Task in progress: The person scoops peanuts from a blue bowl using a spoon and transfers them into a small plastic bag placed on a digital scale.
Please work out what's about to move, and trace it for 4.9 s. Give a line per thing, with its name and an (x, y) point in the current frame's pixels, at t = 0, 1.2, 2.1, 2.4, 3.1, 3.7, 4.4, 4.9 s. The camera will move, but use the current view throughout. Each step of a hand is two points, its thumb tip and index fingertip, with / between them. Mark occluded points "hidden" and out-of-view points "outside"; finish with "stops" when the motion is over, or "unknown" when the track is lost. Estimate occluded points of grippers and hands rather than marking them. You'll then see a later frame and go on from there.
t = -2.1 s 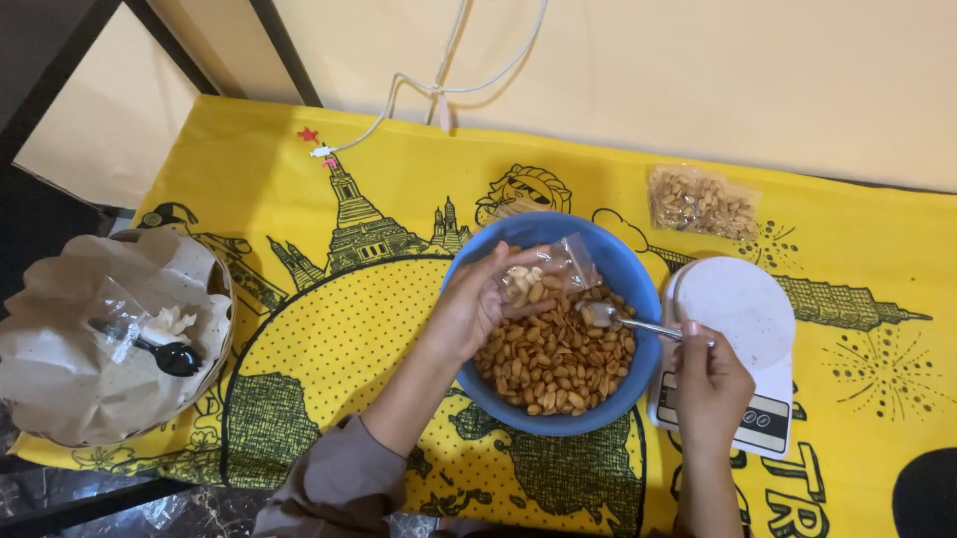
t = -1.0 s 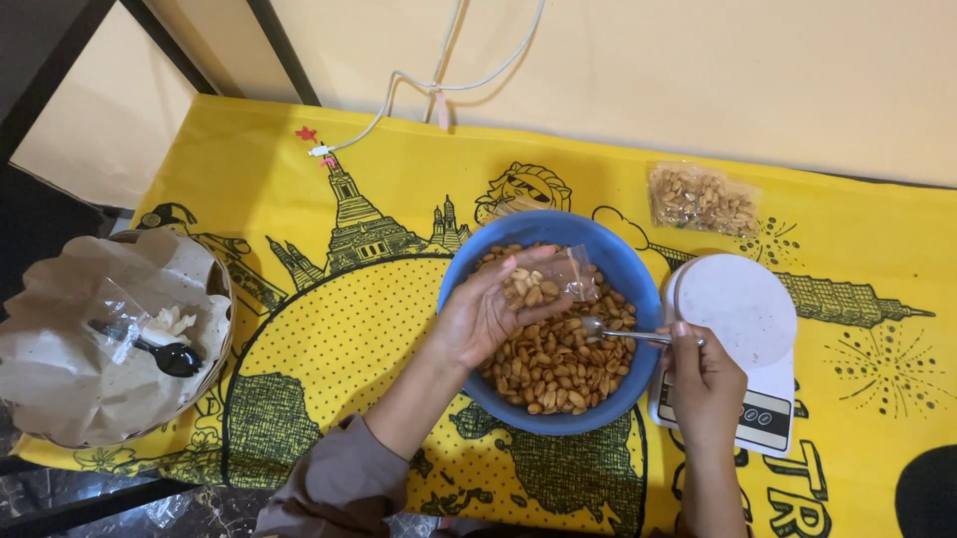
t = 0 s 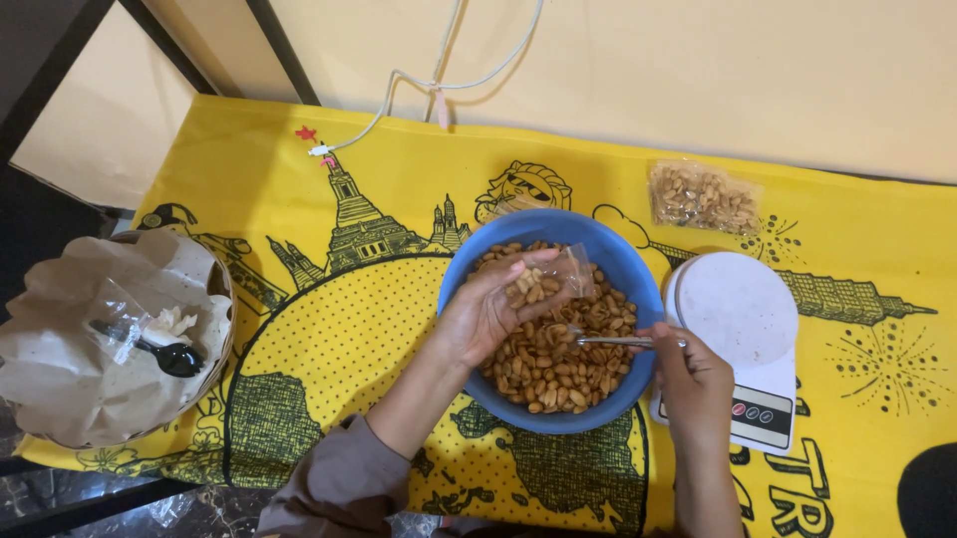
metal spoon: (616, 341) (675, 295) (640, 295) (643, 297) (652, 305) (650, 321) (675, 328) (664, 340)
small clear plastic bag of peanuts: (547, 279) (557, 285) (556, 281) (552, 281) (552, 285) (556, 291) (556, 303) (553, 305)
left hand: (522, 266)/(548, 256) (548, 299)/(562, 265) (551, 303)/(564, 269) (547, 299)/(561, 270) (552, 297)/(561, 271) (556, 305)/(564, 276) (560, 311)/(573, 283) (563, 314)/(569, 285)
right hand: (662, 329)/(637, 339) (739, 280)/(709, 290) (686, 298)/(676, 288) (692, 308)/(688, 298) (707, 321)/(693, 309) (709, 335)/(690, 328) (749, 339)/(721, 337) (735, 342)/(708, 341)

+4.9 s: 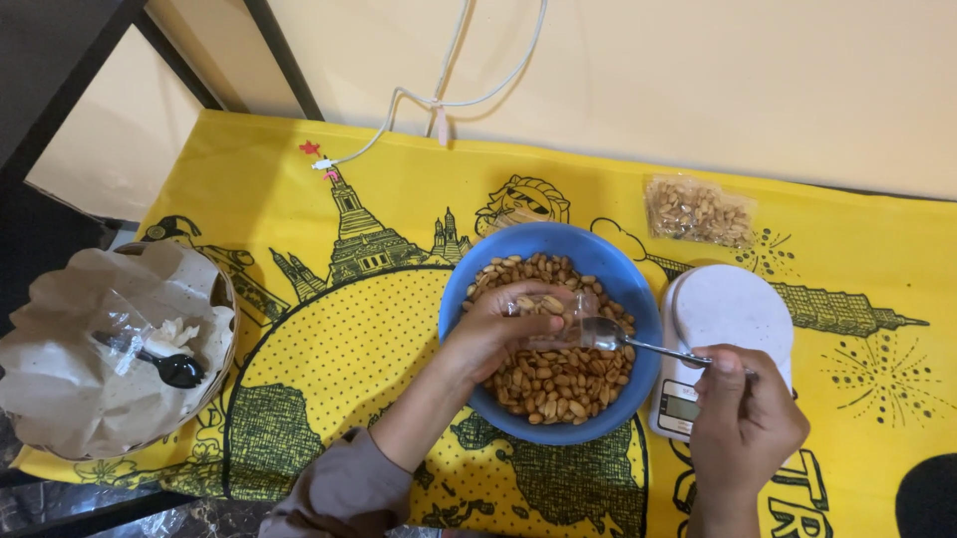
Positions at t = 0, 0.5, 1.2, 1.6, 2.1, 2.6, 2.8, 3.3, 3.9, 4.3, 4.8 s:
metal spoon: (661, 351) (657, 348) (673, 336) (638, 340) (661, 333) (671, 312) (663, 309) (643, 308) (636, 314) stops
small clear plastic bag of peanuts: (552, 317) (551, 318) (545, 306) (540, 293) (544, 295) (549, 302) (549, 302) (549, 298) (548, 302) (550, 306) (551, 311)
left hand: (561, 326)/(567, 297) (561, 324)/(568, 297) (553, 314)/(561, 288) (540, 298)/(554, 263) (541, 297)/(556, 266) (547, 305)/(563, 273) (545, 304)/(564, 273) (547, 308)/(565, 279) (550, 309)/(565, 288) stops
right hand: (730, 353)/(703, 352) (734, 353)/(705, 353) (739, 334)/(715, 336) (682, 330)/(666, 342) (722, 323)/(695, 356) (745, 299)/(713, 309) (731, 300)/(705, 304) (700, 314)/(689, 308) (701, 319)/(685, 316) stops

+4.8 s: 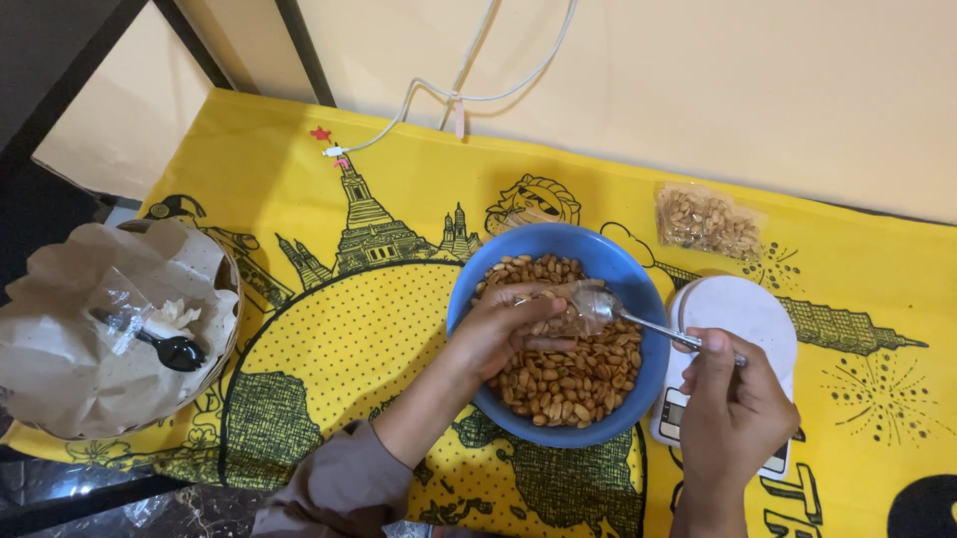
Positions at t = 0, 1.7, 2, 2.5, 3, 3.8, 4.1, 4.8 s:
metal spoon: (653, 327) (641, 365) stops
small clear plastic bag of peanuts: (564, 314) (630, 413) (707, 481) (838, 508) (850, 511) (777, 332) (766, 344) (766, 344)
left hand: (560, 306)/(576, 298) (587, 399)/(628, 363) (668, 476)/(697, 430) unknown
right hand: (719, 333)/(696, 330) (691, 422)/(696, 394) (728, 456)/(739, 438) (872, 514)/(885, 499) (887, 517)/(905, 502) (799, 344)/(796, 335) (755, 373)/(767, 357) (816, 371)/(821, 361)

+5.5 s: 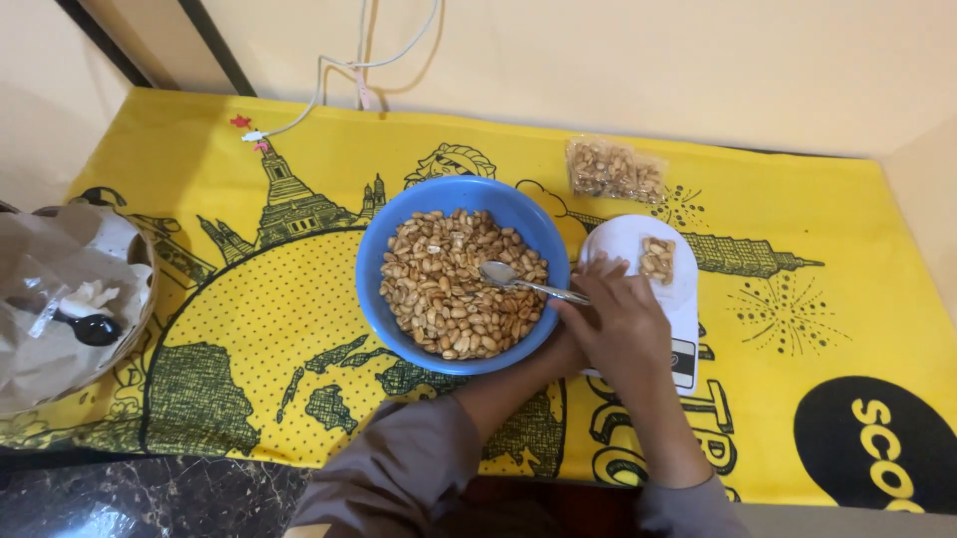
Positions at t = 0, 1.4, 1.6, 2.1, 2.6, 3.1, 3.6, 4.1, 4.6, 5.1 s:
metal spoon: (535, 287) (748, 304) (740, 300) (724, 287) (720, 286) (716, 287) (722, 293) (735, 297) (755, 295) (583, 283)
left hand: (621, 289)/(616, 270) (652, 274)/(660, 254) (651, 274)/(652, 253) (655, 280)/(657, 258) (656, 277)/(656, 258) (658, 275)/(657, 262) (655, 276)/(654, 261) (657, 277)/(653, 262) (648, 261)/(645, 247) (651, 266)/(643, 249)
right hand: (559, 298)/(578, 276) (815, 297)/(783, 302) (807, 295)/(777, 299) (782, 288)/(762, 292) (776, 287)/(751, 299) (776, 289)/(752, 299) (782, 293)/(755, 300) (797, 297)/(768, 303) (824, 304)/(795, 308) (627, 292)/(610, 290)

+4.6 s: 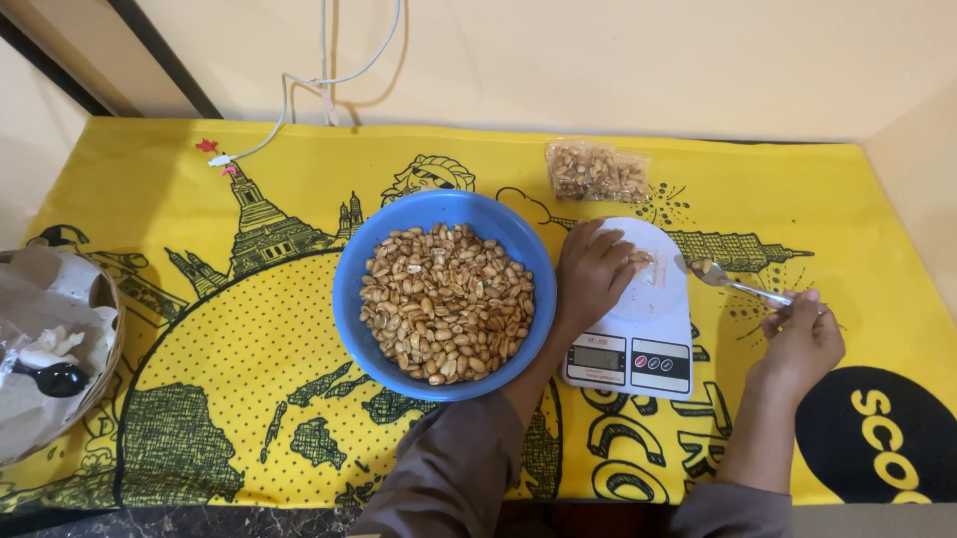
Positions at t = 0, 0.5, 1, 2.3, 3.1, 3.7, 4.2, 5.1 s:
metal spoon: (745, 288) (567, 292) (728, 289) (699, 287) (701, 286) (719, 290) (724, 279) (750, 266)
right hand: (815, 293)/(786, 299) (614, 298)/(596, 296) (787, 292)/(762, 294) (751, 289)/(727, 297) (753, 293)/(730, 295) (781, 300)/(757, 303) (782, 294)/(764, 292) (822, 264)/(794, 271)

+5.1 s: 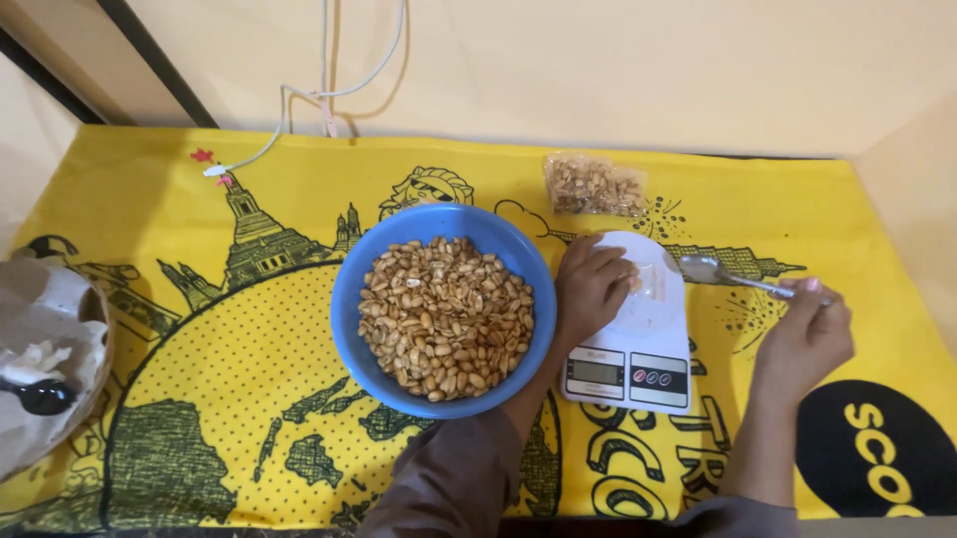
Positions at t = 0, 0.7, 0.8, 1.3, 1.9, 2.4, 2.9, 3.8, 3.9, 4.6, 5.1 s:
metal spoon: (748, 281) (731, 297) (730, 298) (706, 293) (700, 294) (710, 300) (721, 305) (736, 294) (728, 293) (545, 297) (531, 288)
left hand: (628, 275)/(633, 268) (625, 283)/(632, 268) (627, 281)/(632, 268) (626, 284)/(634, 272) (635, 284)/(638, 276) (634, 283)/(639, 274) (635, 282)/(639, 276) (628, 272)/(629, 258) (627, 270)/(628, 257) (583, 255)/(617, 260) (554, 262)/(598, 234)
right hand: (818, 281)/(791, 287) (797, 294)/(770, 299) (797, 296)/(770, 299) (766, 289)/(741, 296) (758, 291)/(728, 300) (773, 295)/(743, 302) (787, 298)/(754, 305) (811, 299)/(785, 303) (792, 293)/(772, 297) (576, 277)/(560, 293) (563, 271)/(550, 285)

